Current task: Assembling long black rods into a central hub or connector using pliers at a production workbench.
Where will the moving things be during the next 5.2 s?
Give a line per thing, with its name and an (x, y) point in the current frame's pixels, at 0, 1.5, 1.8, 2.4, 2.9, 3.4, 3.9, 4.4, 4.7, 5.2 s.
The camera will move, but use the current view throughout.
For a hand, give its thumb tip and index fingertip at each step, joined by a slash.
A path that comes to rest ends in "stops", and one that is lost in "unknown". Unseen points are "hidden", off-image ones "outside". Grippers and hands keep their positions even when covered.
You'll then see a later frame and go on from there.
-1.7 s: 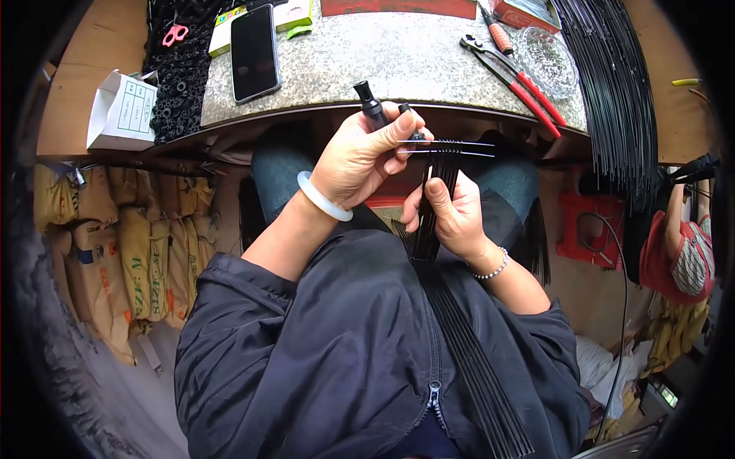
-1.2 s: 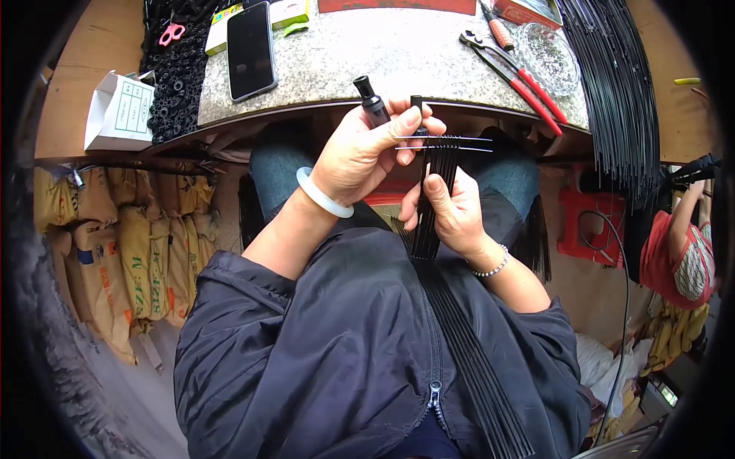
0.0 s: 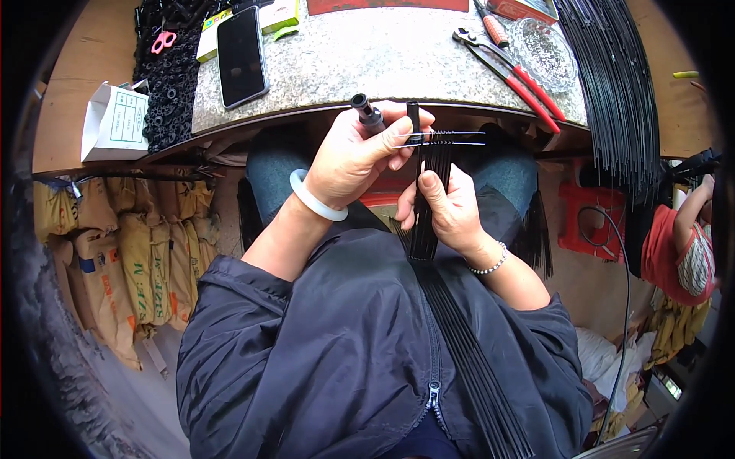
black plastic hub: (369, 116) (360, 135) (360, 138) (360, 132) (359, 131) (356, 134) (357, 142) (357, 144) (354, 143) (353, 135)
left hand: (407, 126)/(423, 118) (411, 149)/(423, 123) (407, 150)/(409, 138) (404, 143)/(407, 134) (398, 140)/(403, 133) (402, 142)/(403, 134) (395, 142)/(408, 133) (398, 154)/(410, 135) (392, 147)/(409, 138) (397, 140)/(415, 129)
right hand: (427, 173)/(410, 175) (433, 171)/(403, 174) (437, 167)/(398, 173) (423, 168)/(421, 135) (408, 174)/(470, 102) (411, 180)/(393, 183) (402, 182)/(389, 185) (400, 188)/(386, 190) (399, 187)/(384, 187) (434, 170)/(394, 170)

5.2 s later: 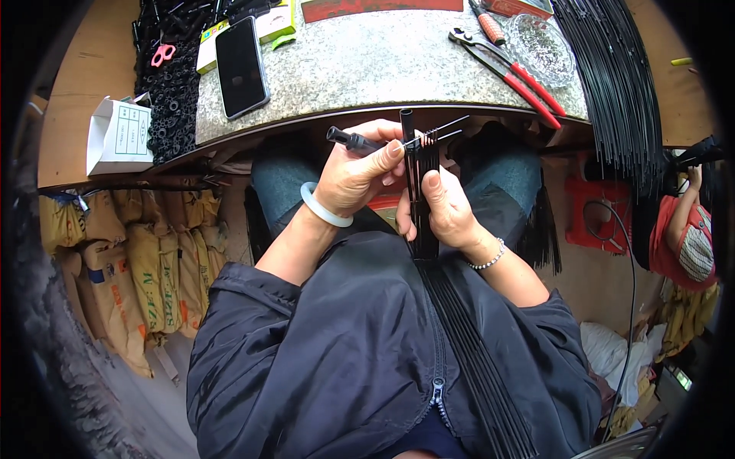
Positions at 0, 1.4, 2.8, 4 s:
black plastic hub: (354, 141) (356, 146) (402, 77) (404, 97)
left hand: (398, 145)/(415, 132) (405, 156)/(408, 150) (393, 67)/(426, 70) (408, 113)/(431, 120)
right hand: (435, 172)/(396, 173) (439, 170)/(391, 187) (433, 171)/(407, 209) (435, 171)/(410, 210)

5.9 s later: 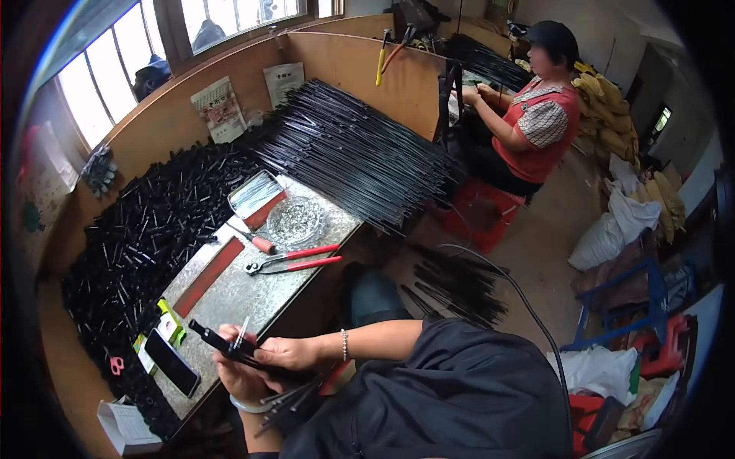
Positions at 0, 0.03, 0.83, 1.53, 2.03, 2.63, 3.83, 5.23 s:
bundle of long black rods: (287, 381) (283, 379) (250, 324) (250, 349) (247, 354) stops
black plastic hub: (214, 337) (210, 335) (221, 288) (228, 310) (224, 317) (223, 326) (219, 333) (220, 337)
left hand: (219, 364)/(230, 340) (213, 359)/(226, 335) (256, 327)/(227, 310) (247, 333)/(234, 318) (240, 339)/(230, 323) (249, 340)/(232, 326) (238, 348)/(227, 332) (235, 363)/(228, 334)
right hand: (259, 357)/(275, 381) (254, 353)/(272, 378) (258, 320)/(254, 335) (260, 341)/(259, 343) (259, 344)/(257, 342) (252, 347)/(253, 346) stops

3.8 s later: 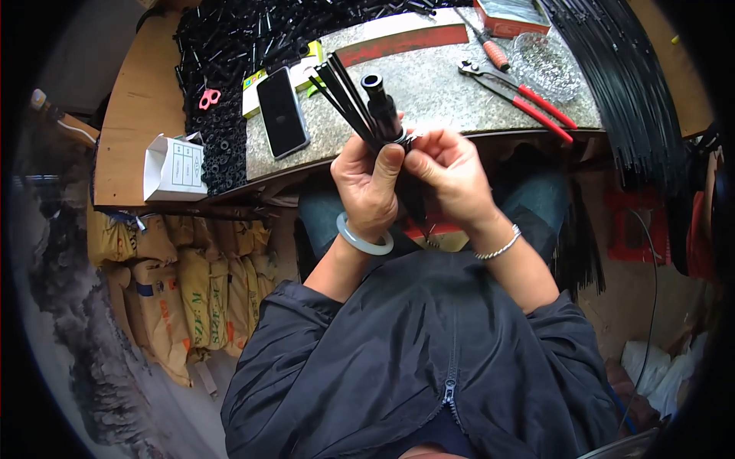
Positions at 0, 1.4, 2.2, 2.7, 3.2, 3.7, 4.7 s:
bundle of long black rods: (393, 163) (394, 164) (352, 149) (395, 143) (354, 171) (358, 177) (332, 161)
black plastic hub: (382, 110) (380, 116) (322, 104) (405, 106) (341, 126) (343, 129) (312, 116)
red-handled pliers: (519, 96) (519, 96) (519, 96) (519, 96) (519, 96) (519, 96) (505, 91)
left hand: (398, 145)/(393, 115) (379, 162)/(391, 118) (386, 123)/(401, 105) (434, 144)/(426, 120) (385, 129)/(387, 108) (391, 134)/(392, 112) (364, 123)/(367, 102)
right hand: (412, 155)/(414, 146) (415, 149)/(412, 155) (377, 206)/(382, 157) (405, 157)/(414, 149) (375, 179)/(385, 179) (395, 187)/(383, 167) (524, 112)/(534, 110)

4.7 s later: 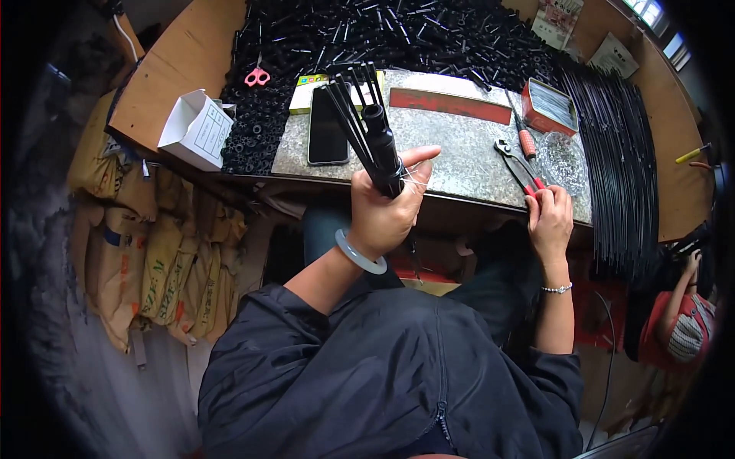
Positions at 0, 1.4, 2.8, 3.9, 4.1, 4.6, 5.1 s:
bundle of long black rods: (385, 189) (397, 205) (387, 176) (386, 186) (391, 186) (385, 205) (392, 204)
black plastic hub: (381, 143) (403, 163) (379, 130) (392, 136) (400, 138) (393, 167) (400, 167)
red-handled pliers: (523, 174) (458, 267) (505, 223) (485, 206) (479, 205) (455, 245) (459, 264)
left hand: (425, 168)/(432, 152) (439, 190)/(449, 169) (438, 162)/(441, 140) (426, 163)/(435, 159) (426, 171)/(437, 164) (433, 188)/(443, 164) (437, 190)/(449, 168)
right hand: (533, 196)/(541, 197) (466, 337)/(447, 281) (498, 271)/(506, 259) (508, 238)/(523, 219) (507, 235)/(524, 222) (470, 291)/(480, 236) (469, 338)/(448, 293)

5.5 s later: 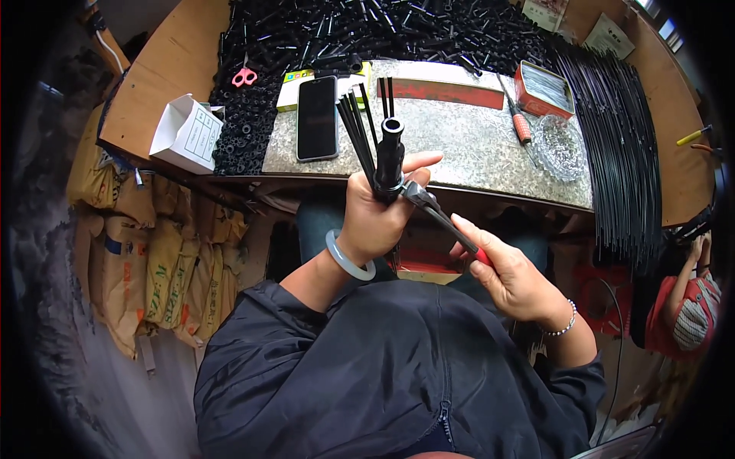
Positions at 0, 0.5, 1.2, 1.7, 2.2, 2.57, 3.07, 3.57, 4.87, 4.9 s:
bundle of long black rods: (381, 195) (389, 194) (393, 201) (362, 174) (390, 181) (414, 177) (445, 189) (421, 183) (384, 172) (379, 172)
black plastic hub: (389, 156) (398, 158) (409, 168) (365, 153) (395, 168) (422, 167) (460, 171) (432, 152) (383, 126) (376, 124)
red-handled pliers: (450, 227) (458, 232) (465, 234) (521, 167) (541, 141) (551, 135) (570, 249) (502, 293) (480, 119) (479, 134)
left hand: (427, 176)/(437, 157) (427, 179)/(437, 154) (435, 185)/(445, 165) (414, 164)/(425, 148) (441, 179)/(450, 162) (462, 179)/(472, 163) (503, 193)/(505, 192) (486, 192)/(484, 197) (435, 157)/(449, 142) (426, 150)/(441, 137)
right hand: (472, 268)/(457, 215) (463, 257)/(449, 268) (477, 264)/(463, 257) (529, 180)/(534, 180) (560, 158)/(563, 157) (570, 150)/(569, 148) (507, 198)/(515, 191) (480, 210)/(497, 192) (472, 189)/(462, 159) (480, 197)/(462, 166)

